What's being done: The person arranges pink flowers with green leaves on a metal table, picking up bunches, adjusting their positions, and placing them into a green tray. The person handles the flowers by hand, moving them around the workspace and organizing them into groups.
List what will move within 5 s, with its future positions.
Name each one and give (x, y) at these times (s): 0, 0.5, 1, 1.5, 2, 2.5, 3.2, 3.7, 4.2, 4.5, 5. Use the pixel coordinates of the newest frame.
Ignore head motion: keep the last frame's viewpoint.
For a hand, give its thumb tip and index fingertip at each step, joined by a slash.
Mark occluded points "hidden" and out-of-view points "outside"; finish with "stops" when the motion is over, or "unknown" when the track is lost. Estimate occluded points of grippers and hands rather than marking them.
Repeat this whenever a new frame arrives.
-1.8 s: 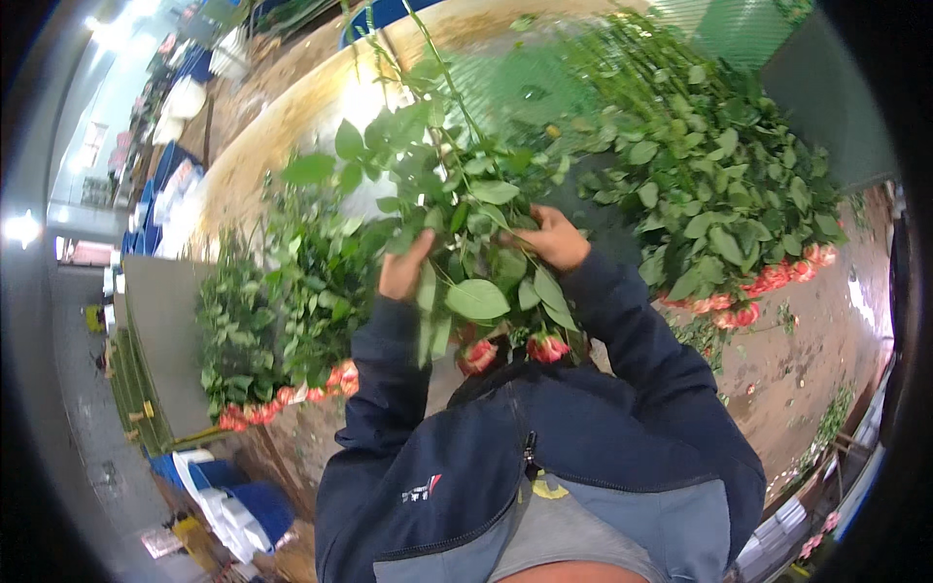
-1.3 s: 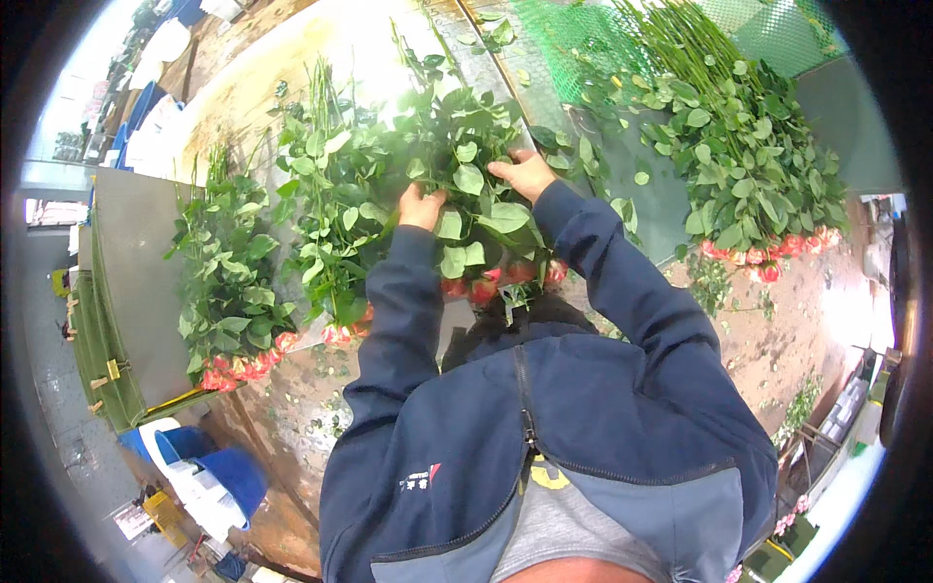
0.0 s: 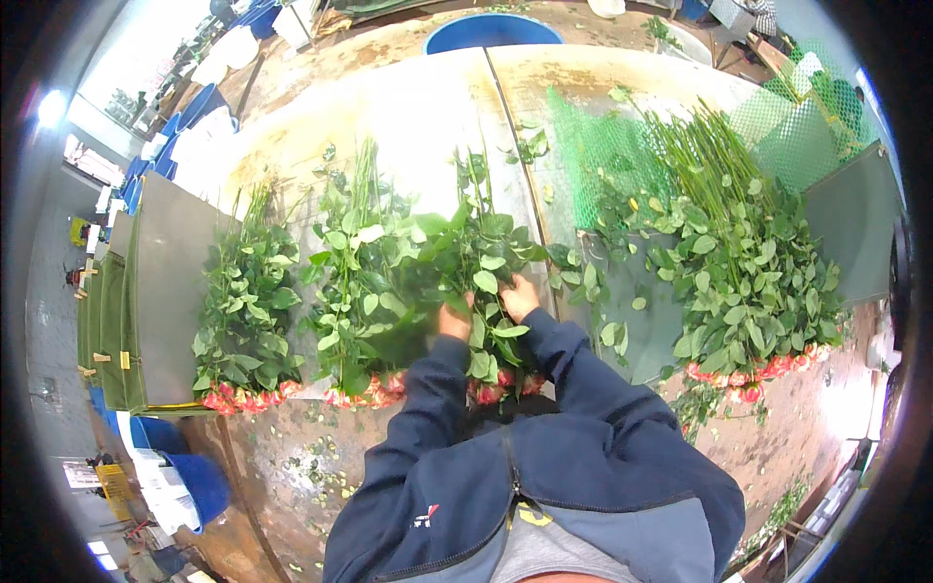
small bunch of pink roses: (485, 265) (493, 261) (487, 254) (494, 260) (494, 262) (531, 255) (419, 255) hidden hidden hidden hidden
single pink rose stem: hidden hidden hidden hidden hidden (433, 273) (106, 450) (64, 337) hidden hidden hidden
left hand: (472, 292)/(469, 295) (484, 292)/(472, 289) (484, 289)/(478, 284) (476, 287)/(472, 278) (476, 284)/(473, 272) (434, 288)/(426, 277) (111, 457)/(98, 444) (64, 346)/(59, 339) (113, 321)/(114, 310) (64, 420)/(64, 414) (341, 286)/(332, 270)
right hand: (500, 282)/(502, 275) (503, 280)/(510, 275) (496, 278)/(497, 275) (509, 279)/(503, 280) (504, 293)/(507, 276) (536, 271)/(518, 261) (462, 252)/(461, 230) (535, 240)/(551, 232) (513, 300)/(531, 295) (474, 267)/(498, 257) (389, 298)/(393, 290)

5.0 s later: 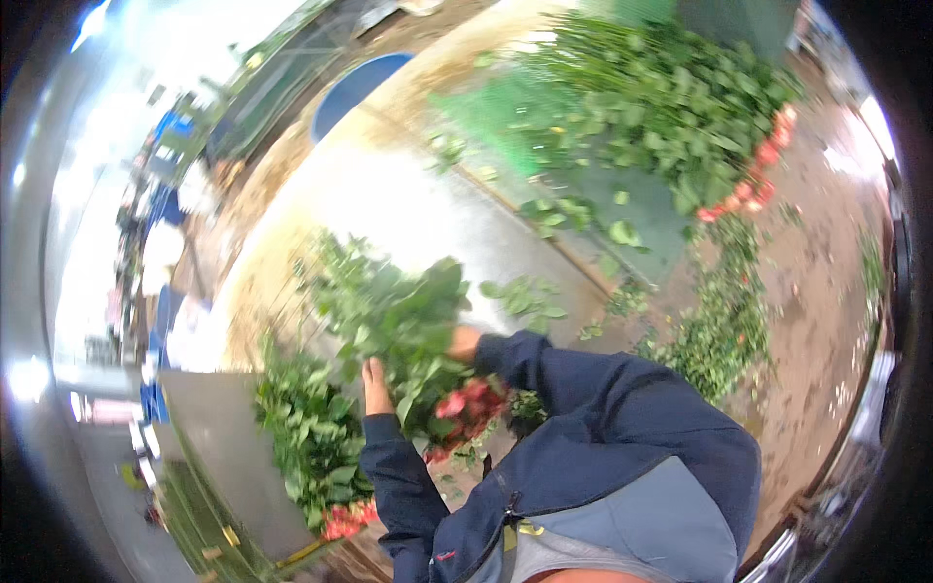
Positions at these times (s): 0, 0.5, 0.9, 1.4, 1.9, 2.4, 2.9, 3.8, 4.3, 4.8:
leafy bunch of pink roses: (408, 335) (411, 316) (393, 345) outside outside (195, 538) (227, 515) (223, 541) stops
left hand: (381, 362)/(365, 356) (413, 349)/(382, 350) (405, 388)/(380, 366) outside outside (194, 541)/(194, 533) (232, 511)/(222, 501) (256, 563)/(237, 552) (257, 566)/(238, 558) (251, 561)/(231, 553)
right hand: (427, 345)/(426, 338) (433, 326)/(443, 316) (436, 355)/(430, 338) outside outside (198, 540)/(198, 523) (231, 523)/(227, 517) (256, 552)/(243, 540) (248, 557)/(238, 547) (247, 559)/(240, 549)

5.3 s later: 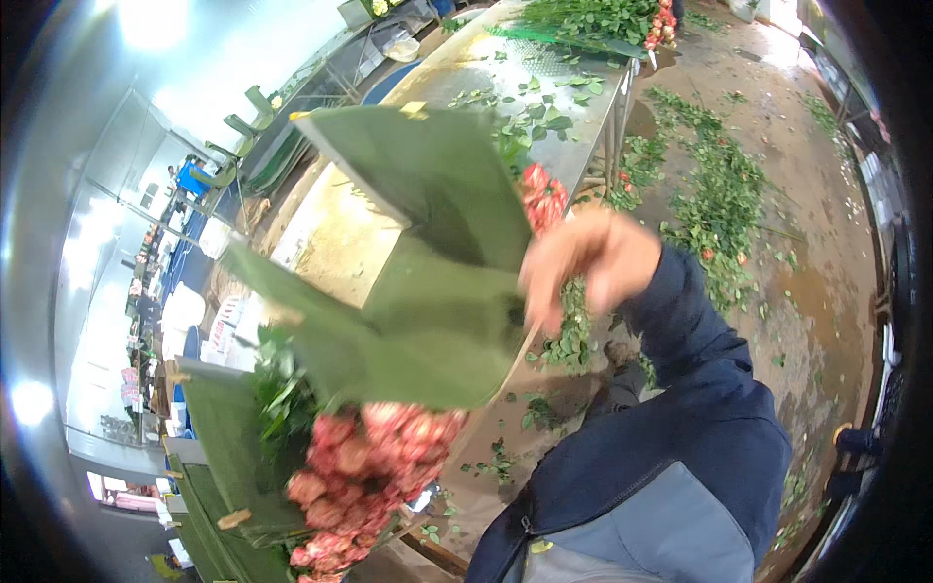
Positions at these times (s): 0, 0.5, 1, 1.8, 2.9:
leafy bunch of pink roses: (528, 175) (528, 175) (452, 228) (516, 185) (701, 73)
left hand: (298, 578)/outside (520, 95)/(491, 86) (470, 217)/(440, 236) (525, 220)/(497, 232) (735, 180)/(662, 90)
right hand: (599, 303)/(524, 281) (501, 156)/(507, 176) (483, 223)/(466, 215) (541, 215)/(527, 216) (697, 199)/(691, 194)

